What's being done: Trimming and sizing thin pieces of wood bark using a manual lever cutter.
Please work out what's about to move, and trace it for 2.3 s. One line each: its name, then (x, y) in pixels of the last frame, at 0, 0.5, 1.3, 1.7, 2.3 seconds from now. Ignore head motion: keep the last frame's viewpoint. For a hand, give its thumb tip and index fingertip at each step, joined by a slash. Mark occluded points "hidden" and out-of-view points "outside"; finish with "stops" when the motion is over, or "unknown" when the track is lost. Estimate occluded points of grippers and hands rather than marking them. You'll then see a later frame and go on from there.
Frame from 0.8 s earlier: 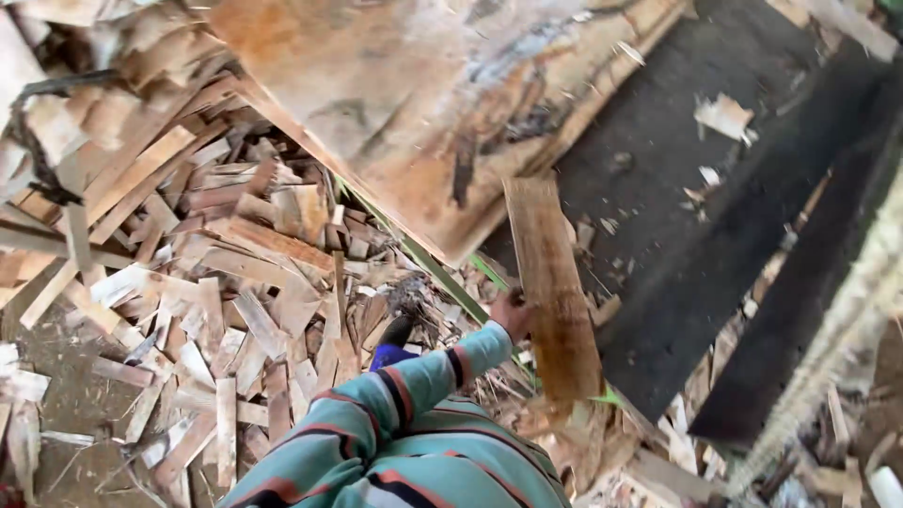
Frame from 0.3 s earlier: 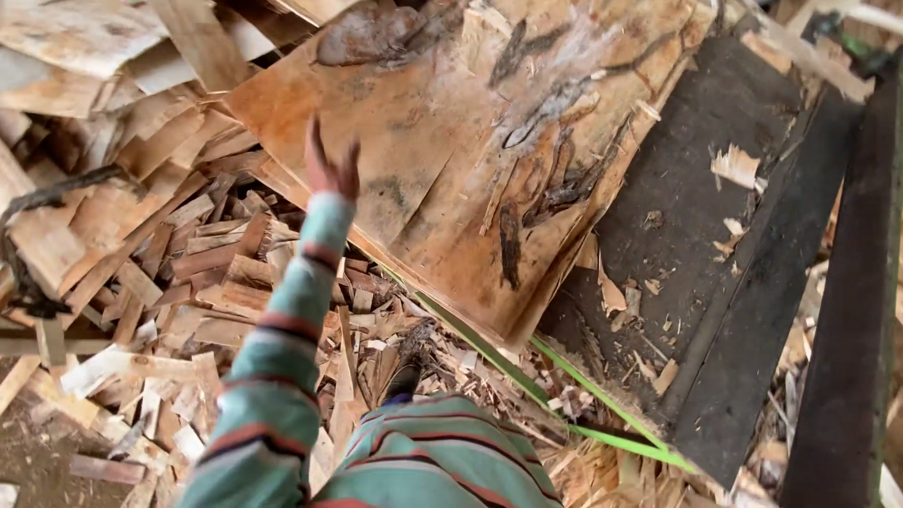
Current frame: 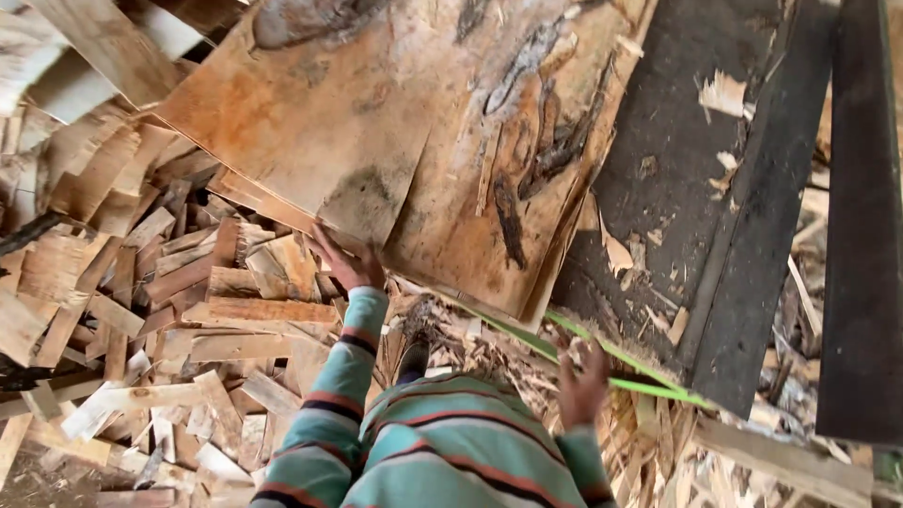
large knotted veneer sheet: (416, 127) (416, 127) (416, 127) (455, 121) (449, 123)
left hand: (377, 241)/(322, 219) (372, 244)/(325, 221) (363, 215)/(305, 204) (299, 188)/(260, 184) (299, 161)/(292, 157)
right hand: (563, 352)/(589, 332) (506, 252)/(527, 235) (636, 226)/(638, 223) (515, 272)/(537, 241) (501, 284)/(522, 258)

